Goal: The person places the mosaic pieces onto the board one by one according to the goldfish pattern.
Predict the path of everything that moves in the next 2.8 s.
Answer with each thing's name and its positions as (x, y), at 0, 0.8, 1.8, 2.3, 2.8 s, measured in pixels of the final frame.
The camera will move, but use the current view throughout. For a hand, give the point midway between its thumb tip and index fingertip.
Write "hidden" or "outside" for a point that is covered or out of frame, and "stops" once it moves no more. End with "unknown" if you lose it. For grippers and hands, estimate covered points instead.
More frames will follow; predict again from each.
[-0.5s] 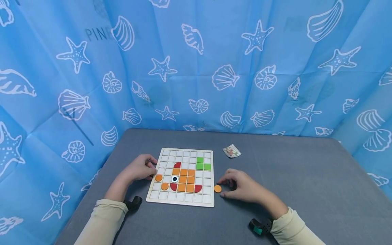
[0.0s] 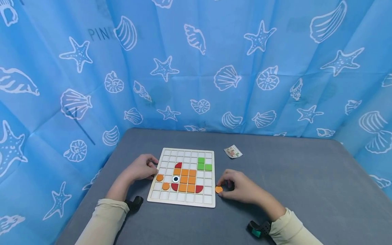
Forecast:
orange round mosaic piece: (219, 189) (210, 184) (168, 162) (164, 160) (163, 163)
right hand: (222, 191) (215, 186) (171, 163) (167, 161) (166, 163)

